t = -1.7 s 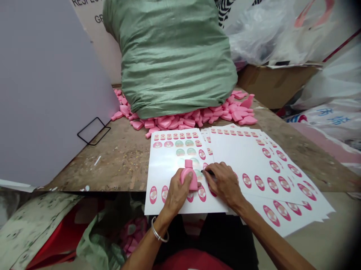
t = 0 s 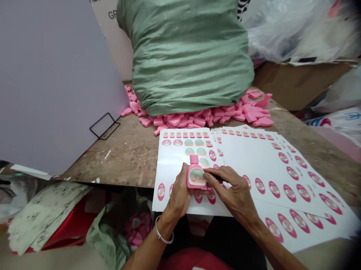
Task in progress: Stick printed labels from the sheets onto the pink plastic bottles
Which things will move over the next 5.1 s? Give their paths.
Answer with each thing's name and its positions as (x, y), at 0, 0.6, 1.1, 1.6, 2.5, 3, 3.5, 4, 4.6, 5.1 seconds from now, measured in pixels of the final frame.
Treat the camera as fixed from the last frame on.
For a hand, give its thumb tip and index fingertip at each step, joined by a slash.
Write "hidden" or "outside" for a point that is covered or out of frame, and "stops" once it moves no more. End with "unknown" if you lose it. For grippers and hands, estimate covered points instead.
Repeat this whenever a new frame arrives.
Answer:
pink plastic bottle: (196, 174) (194, 175) (167, 214) hidden hidden hidden hidden hidden hidden hidden
black tweezers: (216, 177) (224, 169) (219, 153) (216, 159) (212, 168) (209, 168) (210, 167) (207, 167) (209, 169) (224, 165)
green printed label: (197, 177) (195, 178) (166, 223) hidden hidden hidden hidden hidden hidden hidden
green printed label: hidden hidden (193, 173) (193, 173) (193, 173) (193, 173) (193, 173) (193, 173) (198, 169) (207, 163)
left hand: (185, 163)/(201, 166) (204, 181)/(202, 173) (169, 226)/(174, 200) (150, 220)/(154, 208) (194, 166)/(195, 169) (192, 166)/(194, 171) (193, 166)/(195, 172) (192, 165)/(195, 172) (192, 165)/(195, 170) (187, 163)/(193, 167)
right hand: (206, 175)/(203, 171) (206, 174)/(210, 162) (205, 152)/(206, 151) (195, 120)/(202, 120) (209, 167)/(211, 167) (206, 167)/(209, 171) (204, 167)/(208, 169) (205, 167)/(207, 168) (203, 169)/(208, 169) (212, 163)/(217, 167)

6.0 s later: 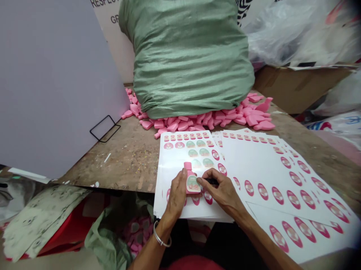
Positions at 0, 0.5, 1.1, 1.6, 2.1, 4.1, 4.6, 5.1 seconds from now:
left hand: (185, 167)/(196, 173) (187, 170)/(193, 173) (187, 171)/(193, 179) (189, 171)/(194, 180) (187, 172)/(193, 182) (182, 168)/(194, 174) (183, 169)/(192, 179) (181, 167)/(197, 180)
right hand: (198, 178)/(205, 182) (199, 178)/(206, 183) (199, 178)/(206, 183) (199, 179)/(205, 184) (198, 180)/(205, 184) (203, 179)/(198, 177) (195, 184)/(198, 185) (197, 178)/(201, 187)

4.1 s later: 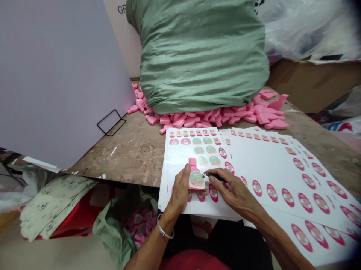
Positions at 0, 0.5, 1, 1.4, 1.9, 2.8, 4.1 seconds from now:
green printed label: (196, 180) (198, 180) (198, 181) (200, 173) (196, 179) (197, 176) (200, 181)
left hand: (189, 164)/(200, 171) (190, 166)/(199, 176) (189, 163)/(203, 177) (183, 162)/(204, 173) (183, 162)/(202, 171) (202, 187)/(202, 173) (200, 171)/(202, 174)
right hand: (211, 176)/(205, 175) (203, 180)/(205, 182) (206, 175)/(208, 184) (204, 170)/(208, 176) (198, 176)/(202, 182) (205, 175)/(217, 158) (215, 178)/(214, 177)

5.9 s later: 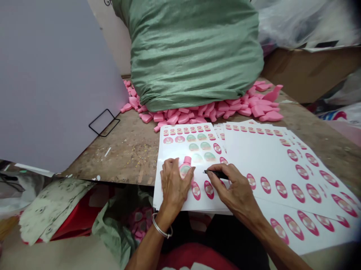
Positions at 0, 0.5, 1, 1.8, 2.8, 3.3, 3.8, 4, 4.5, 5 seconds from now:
black tweezers: (216, 174) (215, 176) (215, 177) (217, 180) (215, 180) (206, 178) (215, 179) stops
left hand: (190, 167)/(184, 162) (201, 174)/(203, 177) (198, 176)/(201, 178) (201, 178)/(205, 182) (203, 179)/(201, 182) (199, 179)/(199, 182) (203, 176)/(200, 180) (202, 176)/(199, 180) (202, 177)/(201, 182) (200, 178)/(202, 182)
right hand: (209, 173)/(209, 171) (210, 176)/(209, 175) (209, 177)/(208, 175) (211, 180)/(210, 177) (210, 181)/(210, 179) (212, 182)/(210, 177) (212, 180)/(210, 175) (209, 179)/(209, 175) (208, 178)/(208, 175) (207, 177)/(208, 175)

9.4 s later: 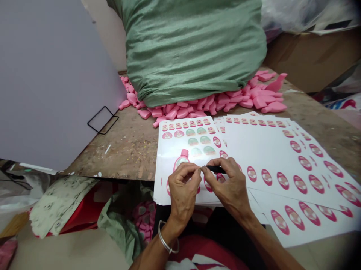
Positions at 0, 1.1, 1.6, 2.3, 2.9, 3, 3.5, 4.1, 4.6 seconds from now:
pink plastic bottle: (182, 160) (189, 163) (194, 169) stops
black tweezers: (215, 169) hidden (224, 168) (217, 168) stops
green printed label: (182, 162) (189, 165) (195, 173) stops
left hand: (199, 170)/(204, 174) (196, 170)/(184, 162) (213, 182)/(196, 167) (219, 180)/(199, 167) (216, 178)/(198, 166) stops
right hand: (205, 168)/(209, 169) (205, 170)/(208, 177) (209, 168)/(210, 169) (204, 169)/(203, 168) (205, 167)/(203, 169) (205, 168)/(203, 169) (207, 167)/(202, 169) (208, 169)/(205, 170) (209, 169)/(206, 169)

